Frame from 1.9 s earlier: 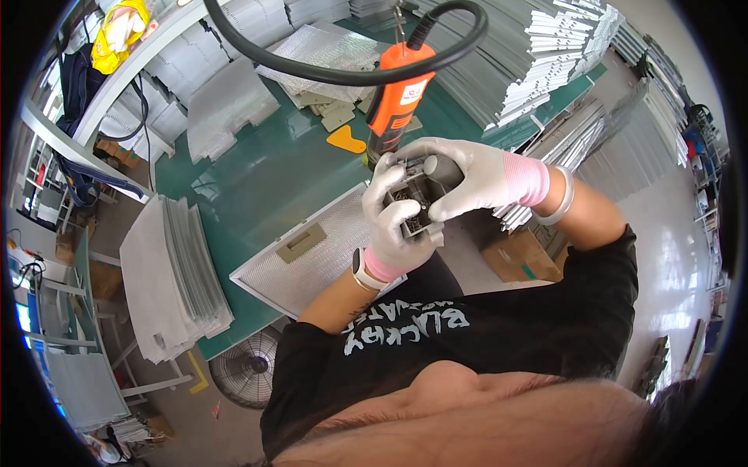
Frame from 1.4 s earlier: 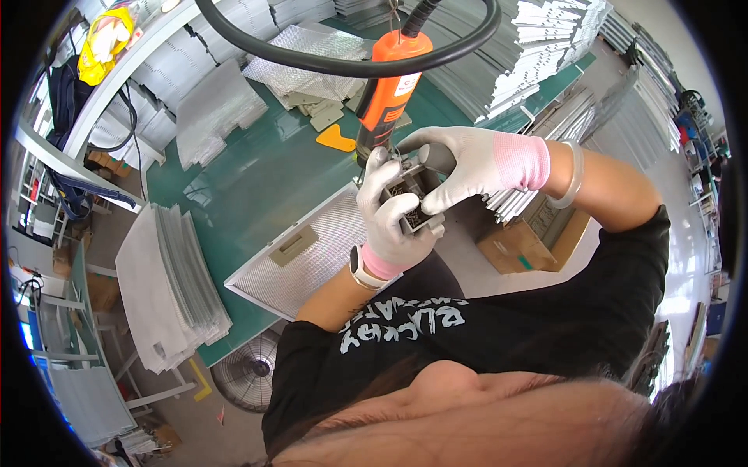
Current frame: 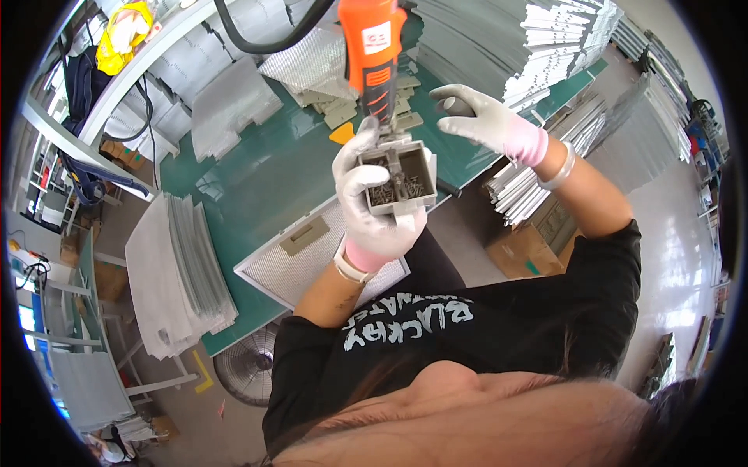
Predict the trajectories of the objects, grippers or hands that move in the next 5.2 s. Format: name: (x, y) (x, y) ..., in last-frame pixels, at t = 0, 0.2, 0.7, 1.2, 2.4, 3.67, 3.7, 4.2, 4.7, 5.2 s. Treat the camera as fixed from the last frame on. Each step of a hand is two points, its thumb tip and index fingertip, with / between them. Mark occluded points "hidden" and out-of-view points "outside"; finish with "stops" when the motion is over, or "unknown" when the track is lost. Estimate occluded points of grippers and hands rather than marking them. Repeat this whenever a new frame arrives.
orange electric screwdriver with screw feeder box: (378, 88) (383, 86) (378, 98) (388, 107) (378, 95) (390, 127) (390, 126) (386, 119) (387, 114) (381, 115)
gray-handled manual screwdriver: (456, 107) (451, 125) (473, 133) (461, 215) (483, 197) (459, 233) (459, 234) (448, 225) (522, 208) (476, 241)
left hand: (416, 178)/(377, 161) (419, 182)/(385, 168) (425, 196)/(391, 174) (444, 198)/(405, 178) (434, 190)/(386, 169) (448, 212)/(405, 190) (448, 211)/(405, 188) (434, 205)/(398, 182) (430, 201)/(396, 176) (421, 201)/(397, 176)
right hand: (441, 123)/(434, 94) (443, 138)/(441, 126) (458, 153)/(449, 134) (443, 219)/(430, 193) (457, 206)/(447, 176) (444, 230)/(424, 213) (444, 229)/(423, 212) (433, 232)/(410, 215) (500, 205)/(494, 195) (508, 324)/(492, 301)

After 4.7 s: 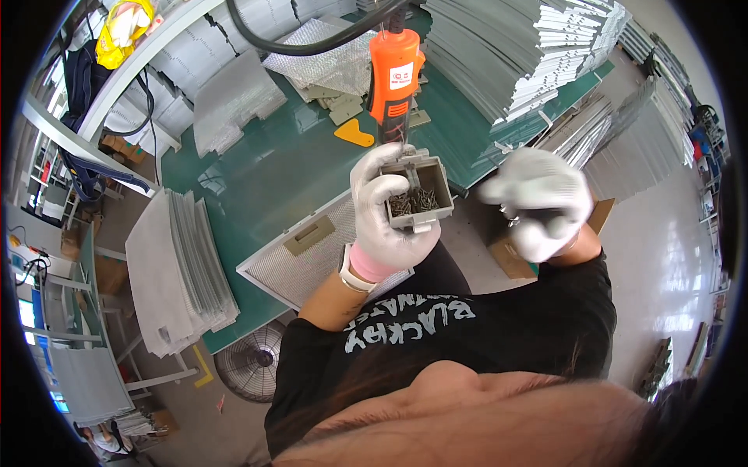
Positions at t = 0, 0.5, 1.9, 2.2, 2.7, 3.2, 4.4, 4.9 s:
gray-handled manual screwdriver: (532, 214) (486, 247) (525, 215) (491, 246) (483, 253) (535, 190) (475, 261) (528, 169)
left hand: (437, 203)/(404, 179) (427, 203)/(405, 179) (431, 206)/(406, 180) (431, 205)/(405, 183) (437, 208)/(411, 186) stops
right hand: (509, 210)/(505, 201) (516, 329)/(501, 307) (573, 239)/(535, 200) (519, 330)/(516, 296) (498, 322)/(497, 305) (605, 150)/(562, 167) (487, 325)/(491, 287) (601, 138)/(560, 143)

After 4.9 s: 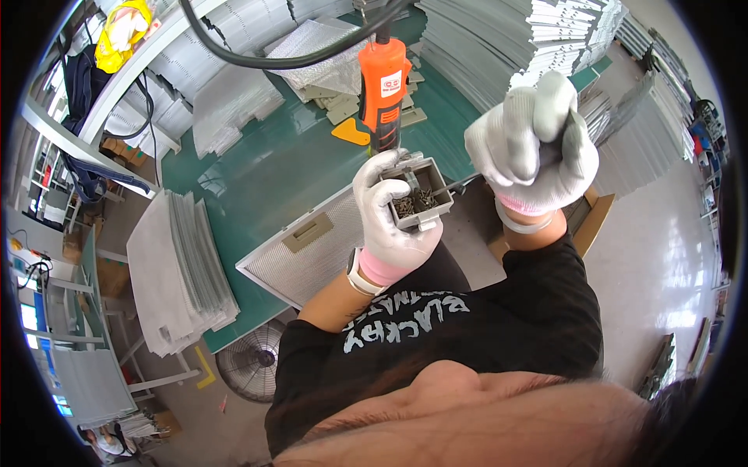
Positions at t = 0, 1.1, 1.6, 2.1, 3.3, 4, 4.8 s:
orange electric screwdriver with screw feeder box: (385, 120) (400, 125) (395, 123) (388, 125) (376, 112) (393, 131) (384, 110)
gray-handled manual screwdriver: (520, 160) (522, 202) (513, 210) (513, 142) (503, 136) (468, 228) (473, 214)
left hand: (430, 207)/(405, 184) (447, 214)/(409, 198) (440, 213)/(407, 195) (435, 207)/(401, 198) (424, 196)/(391, 186) (437, 210)/(408, 199) (433, 201)/(396, 191)
right hand: (595, 127)/(552, 133) (599, 218)/(548, 197) (584, 216)/(545, 209) (551, 91)/(519, 91) (455, 162)/(459, 88) (462, 230)/(424, 221) (462, 215)/(423, 197)

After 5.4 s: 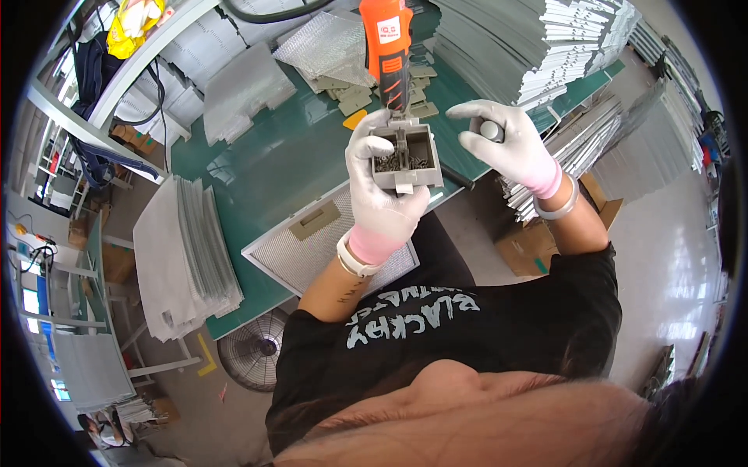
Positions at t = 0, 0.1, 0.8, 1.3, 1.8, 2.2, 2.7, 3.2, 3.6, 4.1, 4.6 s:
orange electric screwdriver with screw feeder box: (393, 77) (393, 83) (375, 71) (393, 88) (396, 95) (397, 99) (395, 99) (405, 116) (413, 122) (407, 128) (405, 129)
gray-handled manual screwdriver: (487, 128) (482, 129) (457, 146) (522, 143) (514, 195) (484, 201) (481, 152) (463, 222) (468, 229) (522, 263) (475, 265)
left hand: (428, 183)/(395, 151) (425, 181)/(393, 151) (411, 171)/(382, 137) (432, 185)/(402, 162) (443, 189)/(410, 171) (448, 194)/(415, 172) (444, 193)/(407, 175) (447, 205)/(414, 191) (442, 205)/(419, 185) (434, 205)/(413, 180) (445, 209)/(428, 184)
right hand: (467, 141)/(455, 119) (463, 136)/(453, 116) (454, 155)/(451, 144) (543, 157)/(551, 146) (567, 246)/(560, 212) (486, 224)/(494, 206) (452, 195)/(452, 122) (448, 226)/(438, 208) (460, 222)/(425, 206) (551, 326)/(545, 285) (486, 330)/(484, 300)

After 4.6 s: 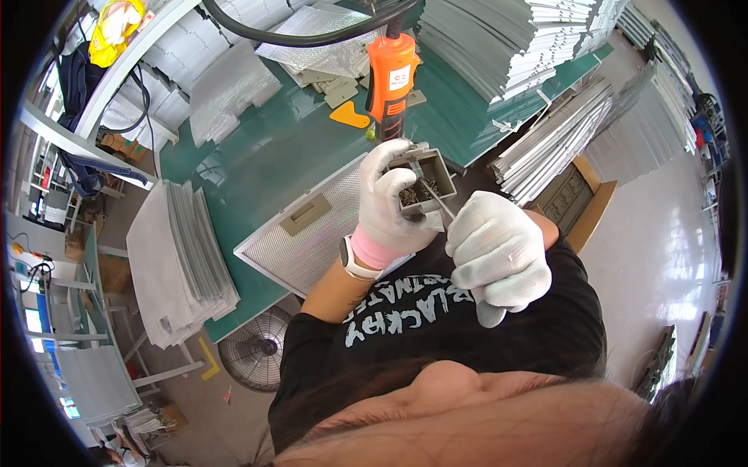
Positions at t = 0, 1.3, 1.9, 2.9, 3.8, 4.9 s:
orange electric screwdriver with screw feeder box: (390, 114) (398, 121) (402, 122) (401, 120) (411, 130) outside
gray-handled manual screwdriver: (470, 251) (507, 149) (479, 182) (497, 140) (494, 139) (476, 143)
left hand: (436, 195)/(416, 170) (438, 198)/(420, 178) (449, 199)/(428, 179) (444, 198)/(423, 177) (449, 202)/(431, 188) (357, 88)/(314, 33)
right hand: (485, 318)/(481, 287) (544, 112)/(520, 132) (484, 191)/(461, 175) (539, 102)/(507, 126) (523, 115)/(497, 136) (449, 147)/(449, 121)

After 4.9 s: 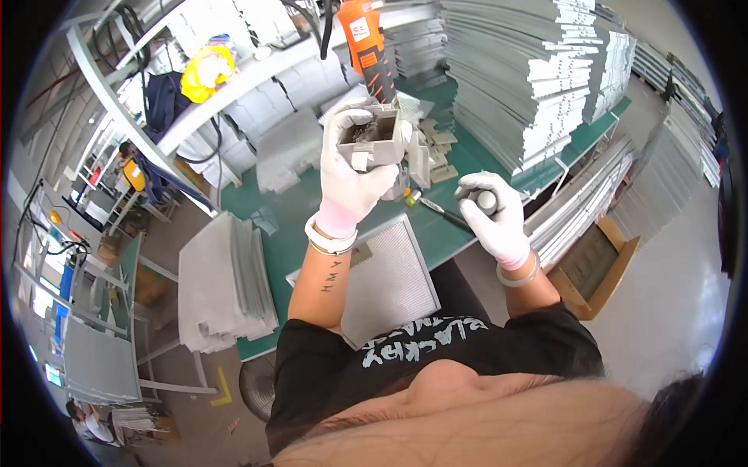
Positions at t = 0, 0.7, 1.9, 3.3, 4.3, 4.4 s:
orange electric screwdriver with screw feeder box: (374, 70) (313, 134) (320, 153) (361, 178) (372, 197) (371, 198)
gray-handled manual screwdriver: (483, 200) (424, 203) hidden hidden hidden hidden
framed metal mesh filter panel: (376, 280) (376, 280) (357, 194) (329, 166) stops
left hand: (397, 158)/(371, 118) (336, 213)/(315, 179) (334, 221)/(319, 196) (367, 194)/(364, 180) (383, 207)/(364, 188) (384, 206)/(363, 188)
right hand: (463, 203)/(462, 184) (420, 211)/(414, 188) (420, 187)/(416, 161) (392, 187)/(391, 166) (397, 240)/(373, 205) (402, 240)/(379, 208)

